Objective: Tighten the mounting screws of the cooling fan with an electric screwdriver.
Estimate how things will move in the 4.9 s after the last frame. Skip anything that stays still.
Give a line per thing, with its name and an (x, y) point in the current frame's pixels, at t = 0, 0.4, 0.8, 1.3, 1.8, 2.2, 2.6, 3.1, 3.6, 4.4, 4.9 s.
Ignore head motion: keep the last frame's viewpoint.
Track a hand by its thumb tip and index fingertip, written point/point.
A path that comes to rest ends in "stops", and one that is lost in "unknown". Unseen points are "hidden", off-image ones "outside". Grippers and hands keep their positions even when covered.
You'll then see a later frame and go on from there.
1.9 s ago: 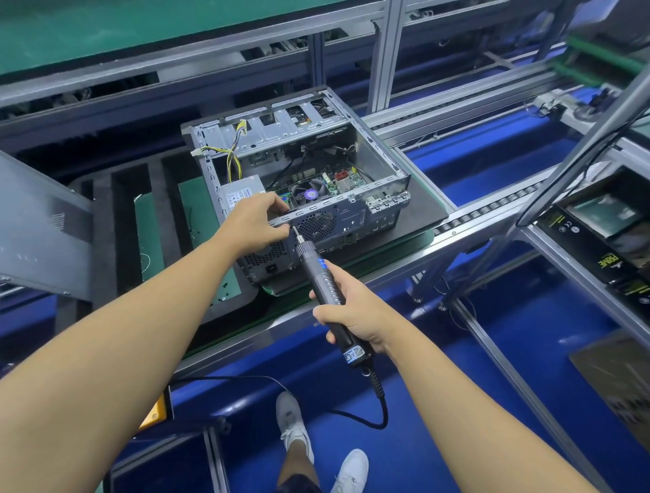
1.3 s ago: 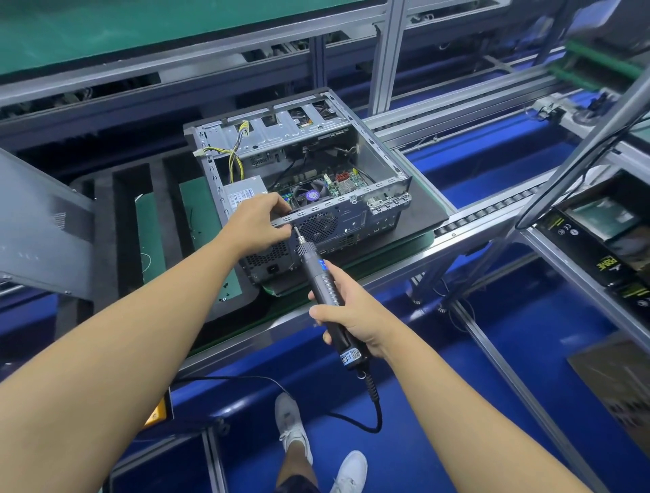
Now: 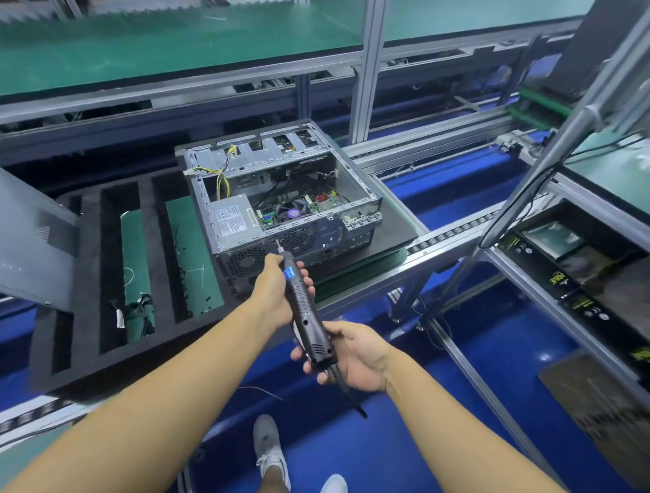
black electric screwdriver: (304, 308) (306, 312) (304, 311) (307, 307) (302, 307) (295, 306) (296, 306) (300, 305) (301, 303) (307, 309) (277, 270)
left hand: (288, 258)/(302, 267) (295, 243)/(305, 267) (297, 246)/(306, 267) (297, 245)/(307, 266) (289, 249)/(302, 270) (266, 243)/(265, 214) (275, 242)/(275, 226) (274, 242)/(276, 229) (262, 241)/(272, 220) (282, 244)/(286, 246) (237, 208)/(236, 209)
right hand: (318, 325)/(294, 339) (326, 341)/(300, 334) (321, 344)/(299, 336) (327, 338)/(300, 333) (285, 328)/(304, 311) (281, 323)/(299, 315) (284, 323)/(297, 317) (286, 321)/(302, 318) (287, 326)/(301, 315) (293, 334)/(304, 320) (299, 316)/(309, 290)

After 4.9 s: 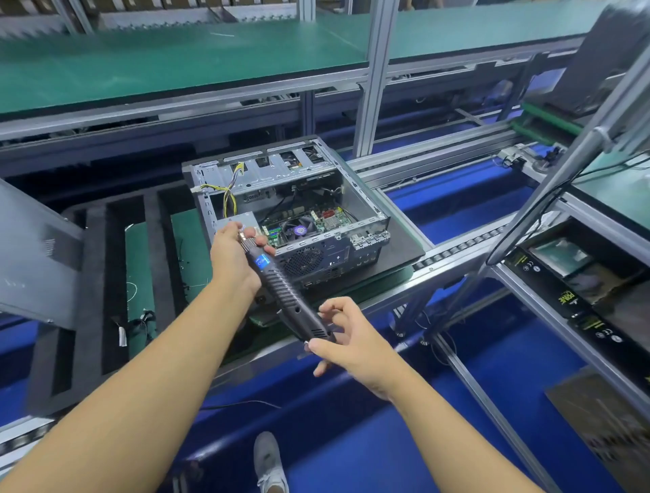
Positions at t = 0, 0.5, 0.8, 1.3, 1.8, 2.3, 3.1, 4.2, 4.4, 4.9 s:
black electric screwdriver: (285, 293) (277, 304) (300, 310) (324, 316) (325, 328) (323, 330) (319, 328) stops
left hand: (245, 228)/(244, 230) (241, 230)/(243, 233) (272, 240)/(275, 243) (295, 251)/(306, 260) (285, 257)/(280, 246) (283, 257)/(280, 249) (280, 261)/(279, 250) stops
right hand: (308, 342)/(318, 315) (291, 366)/(309, 337) (282, 344)/(304, 291) (308, 337)/(318, 288) (311, 344)/(314, 303) (311, 349)/(311, 306) (308, 346)/(308, 305) (308, 338)/(308, 302) stops

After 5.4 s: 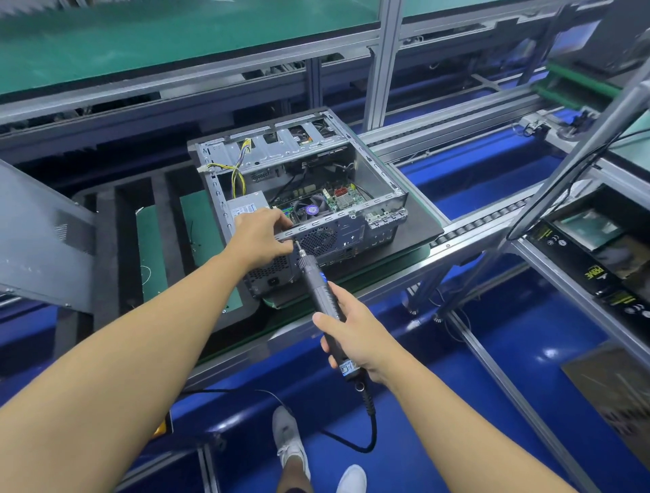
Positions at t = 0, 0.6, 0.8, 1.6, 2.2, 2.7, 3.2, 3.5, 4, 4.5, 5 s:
black electric screwdriver: (329, 310) (333, 302) (354, 309) (269, 270) (205, 235) (187, 201) (196, 195) (195, 196) (196, 195) (189, 211) (174, 226)
small screw: hidden hidden hidden hidden hidden hidden hidden hidden hidden (150, 221) (131, 215)
left hand: (292, 243)/(290, 229) (292, 242)/(290, 229) (298, 237)/(290, 227) (174, 250)/(181, 247) (199, 288)/(206, 287) (208, 300)/(217, 300) (222, 309)/(230, 310) (223, 313)/(227, 314) (217, 284)/(218, 283) (148, 224)/(147, 218) (128, 219)/(134, 214)
right hand: (315, 316)/(319, 281) (320, 316)/(328, 271) (342, 319)/(341, 282) (252, 291)/(258, 263) (190, 246)/(191, 229) (174, 214)/(179, 196) (181, 202)/(186, 200) (181, 203)/(187, 202) (183, 202)/(186, 200) (176, 222)/(179, 212) (163, 240)/(166, 231)

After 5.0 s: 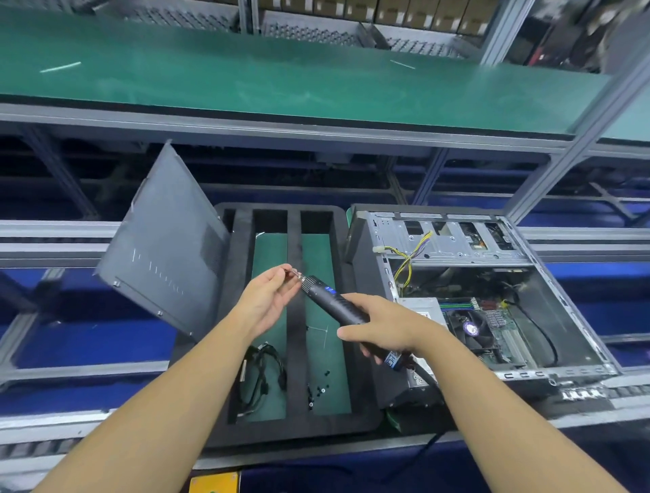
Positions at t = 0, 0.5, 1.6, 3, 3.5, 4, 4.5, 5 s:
black electric screwdriver: (350, 318) (350, 321) outside outside outside outside outside outside
small screw: (288, 268) (287, 277) hidden (499, 396) (497, 395) (509, 402) (504, 399) (500, 397)
left hand: (283, 271)/(292, 269) (286, 279)/(293, 273) (557, 396)/(522, 351) (491, 388)/(490, 337) (492, 388)/(490, 335) (492, 388)/(489, 334) (494, 390)/(489, 335) (491, 387)/(483, 332)
right hand: (340, 333)/(335, 316) (343, 337)/(335, 315) outside/(563, 451) outside/(523, 466) outside/(521, 462) outside/(529, 475) outside/(523, 466) outside/(524, 456)

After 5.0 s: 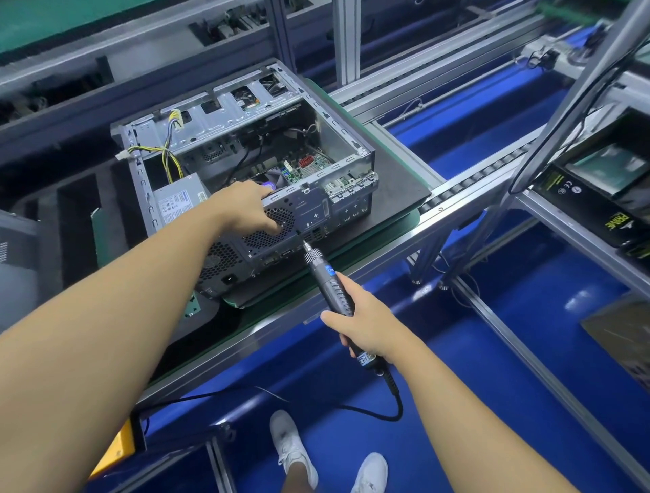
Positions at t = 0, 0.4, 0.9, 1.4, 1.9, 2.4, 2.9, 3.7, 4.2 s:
black electric screwdriver: (341, 305) (343, 299) (344, 307) (355, 321) (250, 297) (121, 237) (91, 194) (93, 174) (91, 177)
left hand: (281, 227)/(270, 183) (281, 227)/(272, 182) (282, 226)/(272, 183) (277, 229)/(279, 194) (94, 194)/(106, 189) (130, 262)/(141, 256) (159, 302)/(168, 297) (181, 300)/(190, 300) (161, 279)/(164, 279)
right hand: (324, 314)/(327, 269) (327, 311)/(332, 262) (327, 320)/(325, 277) (335, 333)/(330, 292) (238, 319)/(223, 267) (104, 250)/(102, 220) (74, 206)/(77, 190) (84, 180)/(84, 182) (82, 176)/(81, 182)

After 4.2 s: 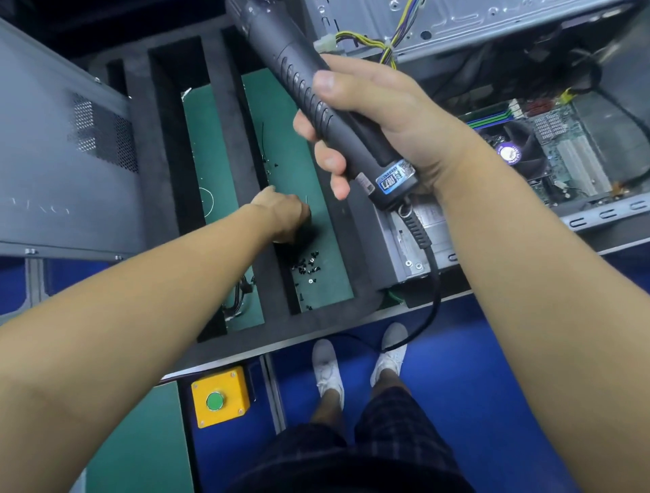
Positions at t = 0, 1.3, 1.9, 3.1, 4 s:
black electric screwdriver: (320, 97) (318, 114) (324, 103) stops
left hand: (289, 225)/(293, 226) (298, 221)/(296, 218) (309, 273)/(309, 265) (291, 196)/(295, 179) (287, 173)/(289, 172)
right hand: (308, 92)/(298, 102) (312, 110)/(296, 113) (315, 103)/(290, 96) (316, 105)/(288, 95) (312, 98)/(286, 96)

